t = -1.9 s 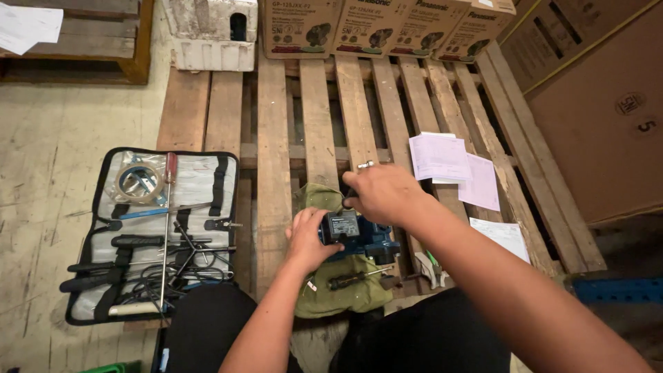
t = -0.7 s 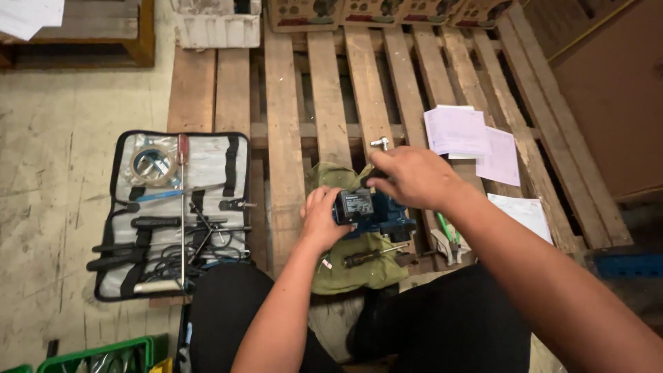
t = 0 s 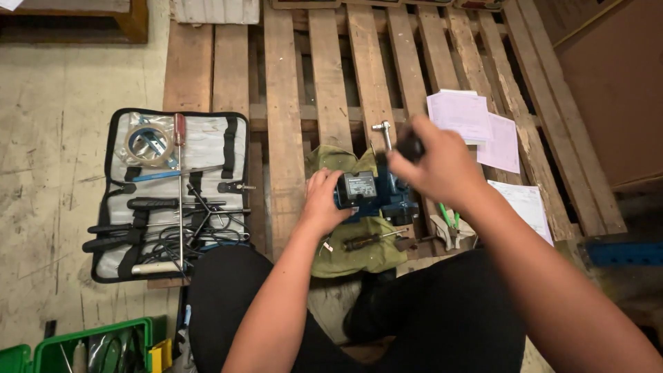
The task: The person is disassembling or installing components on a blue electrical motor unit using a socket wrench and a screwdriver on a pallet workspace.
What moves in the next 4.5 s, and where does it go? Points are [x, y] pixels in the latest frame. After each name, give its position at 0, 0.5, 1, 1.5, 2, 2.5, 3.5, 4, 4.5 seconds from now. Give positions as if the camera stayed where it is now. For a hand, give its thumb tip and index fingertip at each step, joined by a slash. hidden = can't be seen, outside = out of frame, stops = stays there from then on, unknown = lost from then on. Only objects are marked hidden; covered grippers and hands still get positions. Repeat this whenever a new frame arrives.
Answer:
black-handled screwdriver: [406, 148] [385, 182] [386, 183] [380, 191] [378, 183] [388, 141] [380, 155] stops
right hand: [385, 166]/[399, 149] [380, 192]/[383, 173] [385, 189]/[386, 174] [385, 200]/[378, 186] [370, 193]/[384, 179] [381, 147]/[392, 135] [378, 161]/[382, 151] [384, 160]/[379, 148] [370, 159]/[379, 151]

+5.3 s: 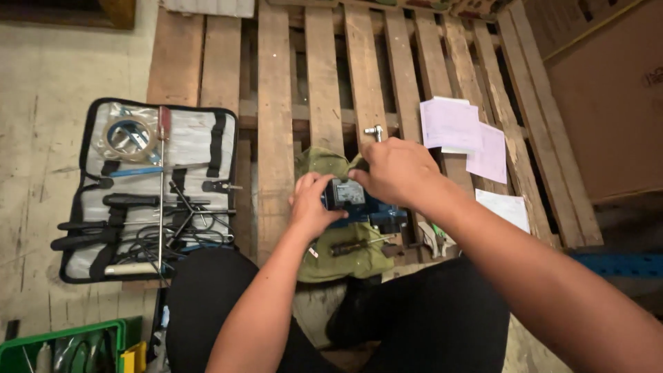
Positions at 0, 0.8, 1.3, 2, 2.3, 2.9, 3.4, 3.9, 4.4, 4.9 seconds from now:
black-handled screwdriver: [362, 169] [373, 200] [371, 196] [366, 201] [363, 202] [366, 205] [368, 199] [368, 197] [353, 201] [366, 200]
right hand: [354, 173]/[372, 168] [375, 208]/[383, 197] [375, 205]/[380, 192] [380, 215]/[376, 202] [389, 204]/[370, 202] [377, 213]/[367, 193] [377, 212]/[385, 199] [376, 210]/[382, 197] [379, 203]/[361, 207] [367, 216]/[370, 196]

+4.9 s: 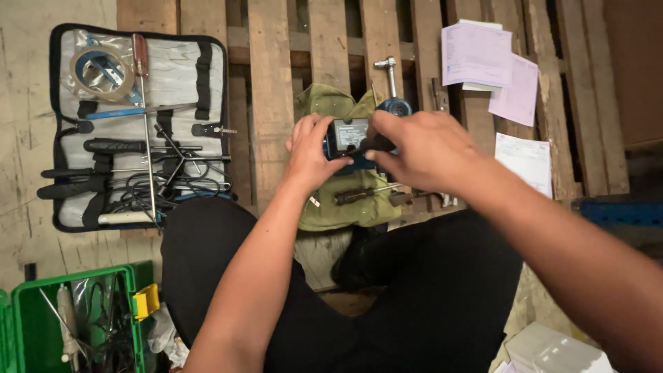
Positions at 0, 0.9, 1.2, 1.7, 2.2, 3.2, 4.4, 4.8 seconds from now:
blue electric motor pump: [363, 140] [361, 148] [359, 144] [358, 144] [351, 137] stops
black-handled screwdriver: [374, 143] [489, 158] [469, 153] [443, 126] [392, 97] [362, 116] stops
left hand: [350, 165]/[335, 121] [351, 159]/[345, 116] [301, 147]/[305, 113] [306, 140]/[300, 109] [326, 153]/[318, 120] [325, 144]/[325, 137] [326, 149]/[323, 135] [326, 151]/[321, 136]
right hand: [374, 162]/[379, 138] [508, 152]/[503, 158] [467, 141]/[459, 143] [429, 124]/[435, 114] [374, 103]/[384, 80] [357, 114]/[369, 95] [354, 128]/[359, 108] [359, 124]/[364, 105]

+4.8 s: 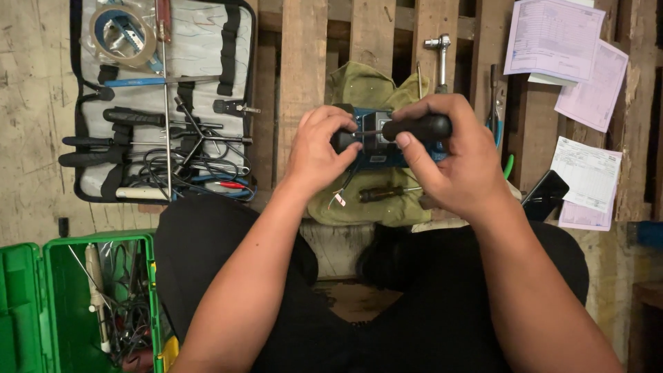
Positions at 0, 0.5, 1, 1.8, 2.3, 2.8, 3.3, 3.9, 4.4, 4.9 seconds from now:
blue electric motor pump: [386, 138] [387, 138] [386, 138] [388, 139] [394, 135] [415, 137] [418, 134] [401, 131] [402, 124] [417, 127]
black-handled screwdriver: [404, 130] [398, 135] [397, 128] [392, 133] [463, 130] [597, 196] [509, 198] [485, 192] [481, 189] [509, 199]
left hand: [357, 149]/[353, 132] [357, 147]/[355, 130] [356, 159]/[345, 104] [360, 164]/[334, 102] [358, 161]/[337, 103] [385, 163]/[358, 100] [399, 164]/[366, 96] [425, 163]/[372, 87] [437, 138]/[385, 73] [447, 146]/[402, 78]
right hand: [401, 134]/[412, 111] [390, 147]/[405, 120] [392, 119]/[426, 120] [386, 153]/[397, 114] [492, 131]/[487, 107] outside/[641, 82] [465, 155]/[475, 150] [444, 151]/[452, 141] [442, 145]/[449, 136] [514, 152]/[507, 139]

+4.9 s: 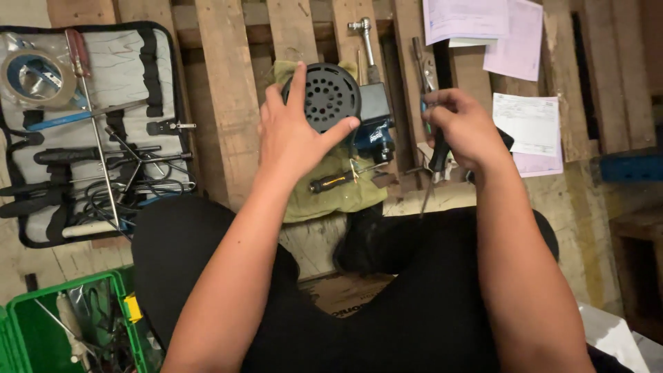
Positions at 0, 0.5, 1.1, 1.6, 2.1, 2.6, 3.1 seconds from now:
black-handled screwdriver: [438, 157] [458, 197] [338, 241] [291, 233] [290, 227] [288, 232] [288, 225]
left hand: [356, 118]/[303, 62] [336, 119]/[296, 77] [296, 192]/[298, 171] [301, 169]/[300, 154] [306, 168]/[303, 150] [310, 166]/[303, 148] [327, 99]/[321, 68]
right hand: [429, 112]/[424, 102] [477, 170]/[475, 149] [364, 245]/[355, 234] [284, 253]/[282, 236] [283, 243]/[280, 227] [282, 243]/[275, 225] [281, 242]/[278, 230]

